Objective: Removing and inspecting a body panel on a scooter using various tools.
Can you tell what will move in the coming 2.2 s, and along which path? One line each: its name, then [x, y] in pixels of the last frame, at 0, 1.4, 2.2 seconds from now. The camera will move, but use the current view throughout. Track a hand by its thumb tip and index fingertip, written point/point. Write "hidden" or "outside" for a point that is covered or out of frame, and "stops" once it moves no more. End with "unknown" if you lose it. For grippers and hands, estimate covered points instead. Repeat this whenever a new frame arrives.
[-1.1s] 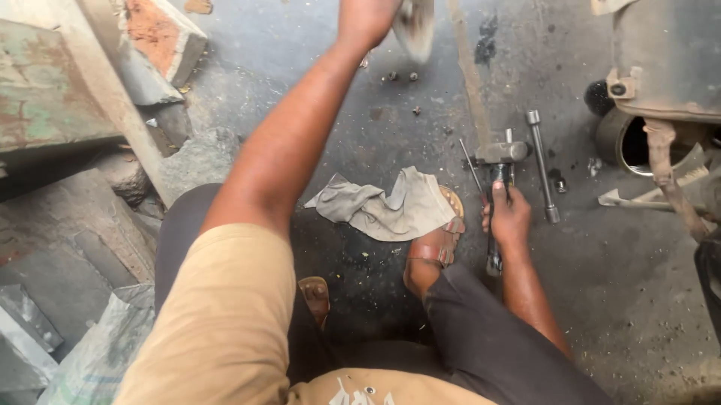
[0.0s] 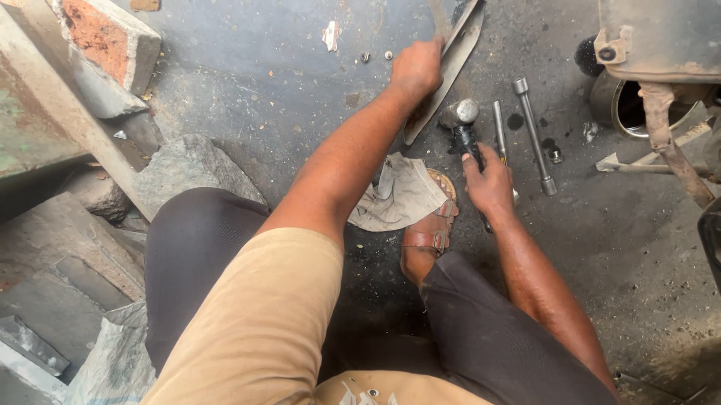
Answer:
black-handled ball-peen hammer: [466, 137] [477, 127] [494, 95]
left hand: [427, 69]/[436, 52] [405, 121]/[399, 118] [393, 117]/[392, 112]
right hand: [466, 158]/[475, 145] [475, 146]/[477, 140] [486, 115]/[492, 108]

